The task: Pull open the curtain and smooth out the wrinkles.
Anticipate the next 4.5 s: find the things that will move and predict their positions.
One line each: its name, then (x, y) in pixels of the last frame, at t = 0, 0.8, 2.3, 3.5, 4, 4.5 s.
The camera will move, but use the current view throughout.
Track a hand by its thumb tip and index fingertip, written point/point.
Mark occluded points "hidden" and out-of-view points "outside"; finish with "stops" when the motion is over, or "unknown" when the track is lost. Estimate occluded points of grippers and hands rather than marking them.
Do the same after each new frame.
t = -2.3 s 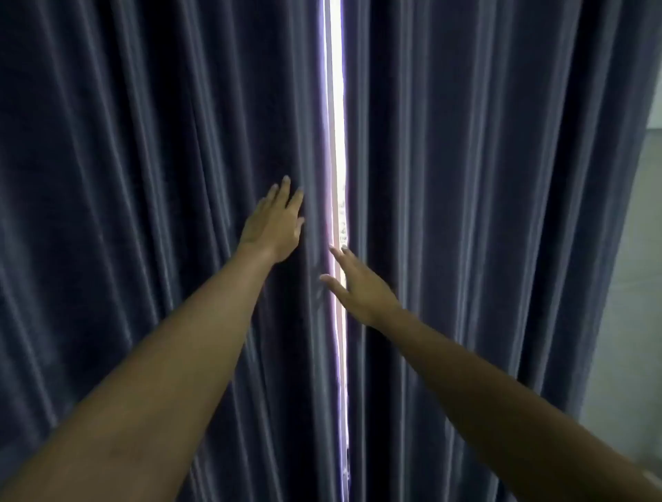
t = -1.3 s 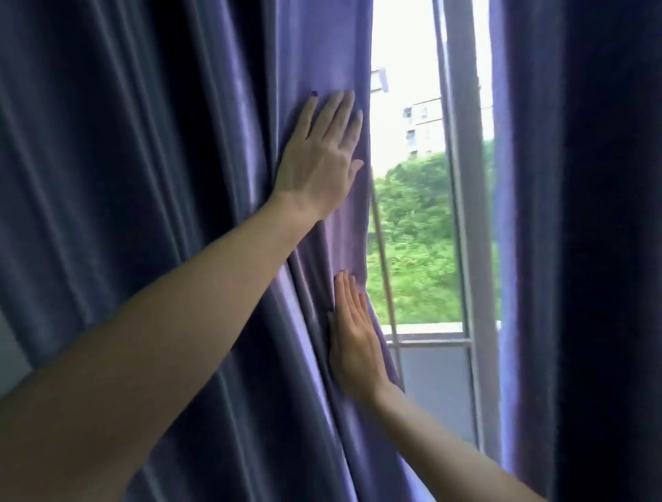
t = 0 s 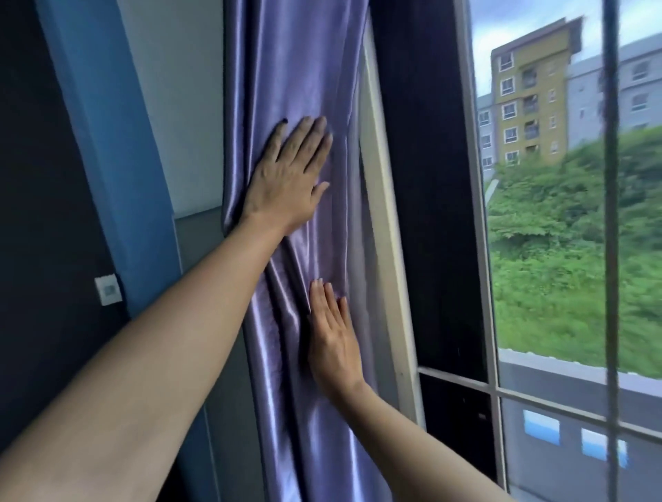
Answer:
purple satin curtain: (305, 248) (310, 279) outside hidden hidden hidden
left hand: (327, 178)/(326, 127) (330, 201)/(335, 162) unknown
right hand: (329, 328)/(318, 287) (300, 346)/(319, 304) unknown

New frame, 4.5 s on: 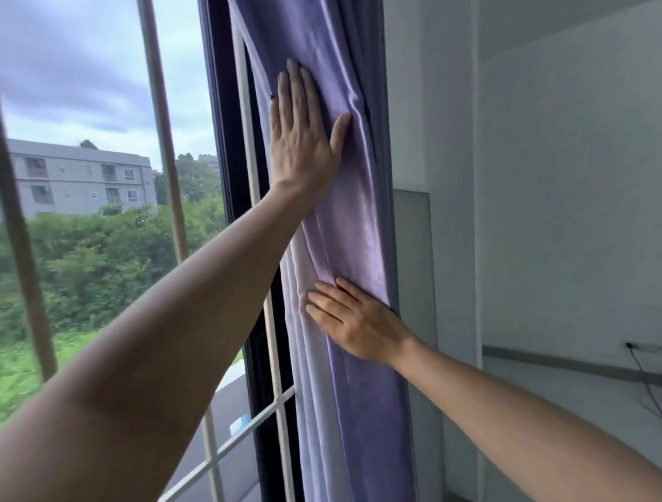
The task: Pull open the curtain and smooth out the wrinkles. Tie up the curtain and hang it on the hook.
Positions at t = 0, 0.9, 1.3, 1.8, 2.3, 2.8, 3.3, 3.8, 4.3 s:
purple satin curtain: (346, 243) (386, 249) (390, 264) (381, 305) (369, 385) outside (390, 413) (392, 395) (366, 381)
left hand: (345, 113)/(297, 72) (411, 162)/(375, 126) (405, 192)/(367, 150) (368, 246)/(360, 192) (305, 442)/(270, 373) outside (307, 403)/(219, 386) (238, 408)/(200, 384) (235, 450)/(256, 451)
right hand: (327, 315)/(309, 299) (378, 317)/(359, 289) (383, 337)/(360, 307) (384, 403)/(356, 361) outside outside outside/(429, 445) (384, 443)/(376, 366) (355, 485)/(328, 415)

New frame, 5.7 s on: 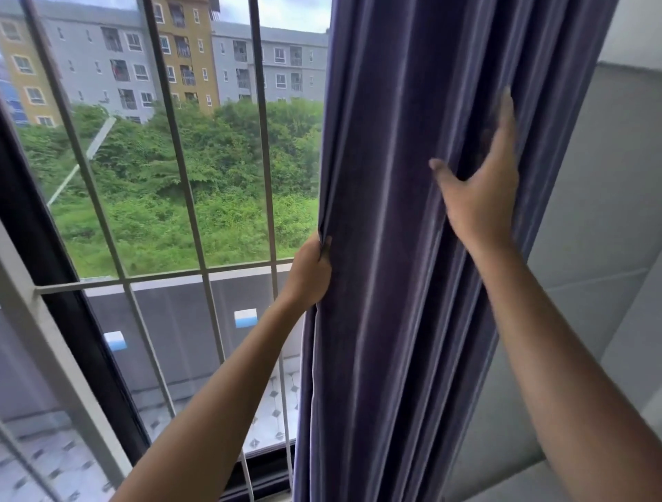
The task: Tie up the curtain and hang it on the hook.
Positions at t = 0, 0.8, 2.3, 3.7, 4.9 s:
purple satin curtain: (419, 238) (440, 242) (433, 241) (446, 246) (432, 249)
left hand: (326, 237)/(334, 242) (356, 243)/(367, 233) (354, 252)/(364, 237) (370, 282)/(378, 230) (371, 279)/(386, 236)
right hand: (436, 157)/(507, 100) (363, 391)/(354, 381) (414, 276)/(412, 258) (361, 395)/(350, 370) (391, 370)/(384, 347)

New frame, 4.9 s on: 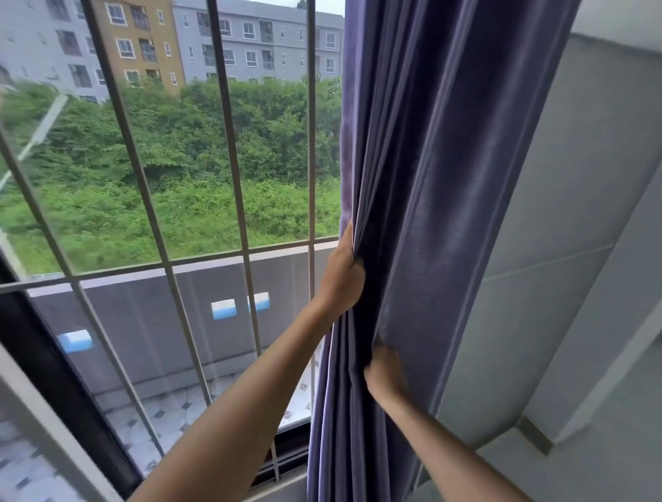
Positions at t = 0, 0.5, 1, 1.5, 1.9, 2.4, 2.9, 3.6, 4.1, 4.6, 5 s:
purple satin curtain: (414, 233) (417, 233) (410, 230) (407, 234) (383, 232) (380, 231) (383, 223) (382, 232) (390, 239) (400, 248) (399, 249)
left hand: (351, 266)/(365, 220) (396, 263)/(366, 222) (352, 277)/(352, 225) (358, 278)/(359, 224) (361, 274)/(361, 225) (356, 282)/(362, 229) (374, 287)/(367, 236) (365, 296)/(374, 249) (376, 302)/(378, 257) (387, 307)/(388, 260) (396, 307)/(388, 259)
right hand: (373, 358)/(366, 335) (356, 369)/(346, 360) (379, 317)/(376, 300) (443, 252)/(462, 229) (387, 289)/(383, 274) (374, 367)/(361, 345) (354, 374)/(343, 353) (370, 376)/(372, 343) (386, 388)/(384, 355) (396, 415)/(390, 397) (381, 364)/(386, 336)

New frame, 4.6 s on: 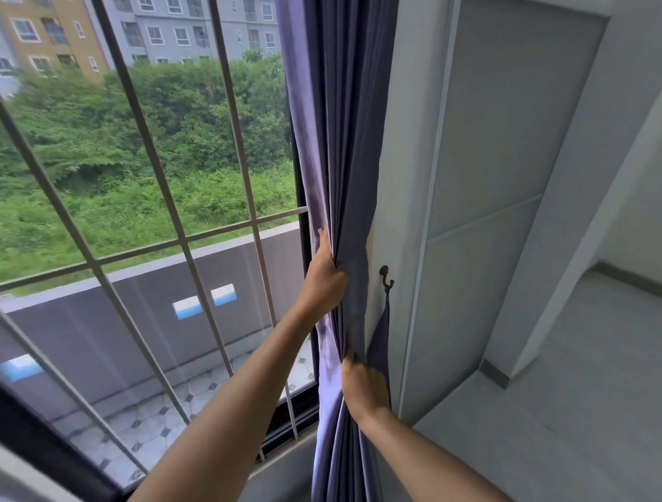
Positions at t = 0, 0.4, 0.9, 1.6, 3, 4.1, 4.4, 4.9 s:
purple satin curtain: (343, 217) (341, 218) (347, 228) (367, 238) (363, 250) (348, 260) (345, 266) (347, 265)
purple fabric curtain tieback: (380, 347) (380, 347) (380, 347) (380, 347) (380, 347) (380, 347) (380, 347) (401, 308)
left hand: (335, 275)/(332, 230) (342, 274)/(332, 230) (343, 301)/(324, 269) (366, 327)/(369, 318) (362, 296)/(347, 301) (353, 306)/(343, 318) stops
right hand: (358, 376)/(352, 360) (338, 331)/(340, 304) (358, 358)/(353, 347) (359, 352)/(360, 346) (368, 325)/(373, 320) (357, 336)/(360, 332) (354, 337)/(358, 332) (396, 319)/(393, 309)

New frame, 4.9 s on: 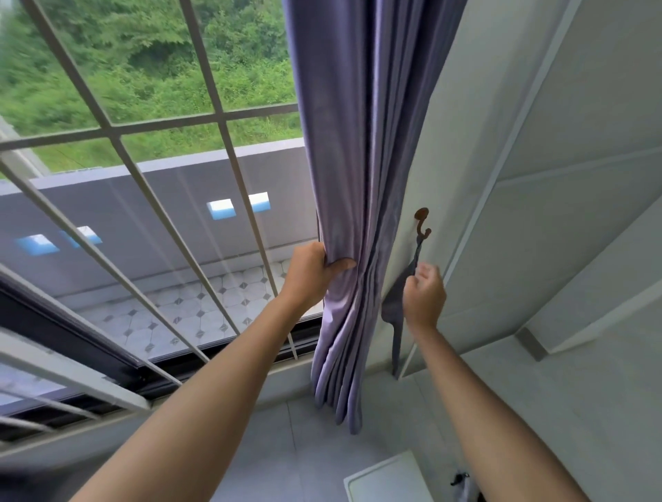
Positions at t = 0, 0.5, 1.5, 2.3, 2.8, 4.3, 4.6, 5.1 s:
purple satin curtain: (359, 202) (355, 205) (371, 167) (380, 163) (391, 169) (390, 203) (393, 204) (416, 201)
purple fabric curtain tieback: (396, 300) (391, 289) (373, 383) (300, 356) (296, 351) (354, 284) (361, 288) (387, 288)
left hand: (350, 259)/(333, 270) (349, 255)/(335, 267) (354, 259)/(336, 268) (359, 261)/(336, 267) (351, 284)/(354, 255) (344, 273)/(354, 259) (355, 278)/(356, 274) (372, 283)/(373, 277)
right hand: (416, 281)/(417, 267) (404, 270)/(405, 273) (377, 295)/(380, 299) (312, 312)/(330, 276) (318, 312)/(339, 271) (368, 286)/(373, 293) (359, 287)/(367, 290) (392, 285)/(394, 294)

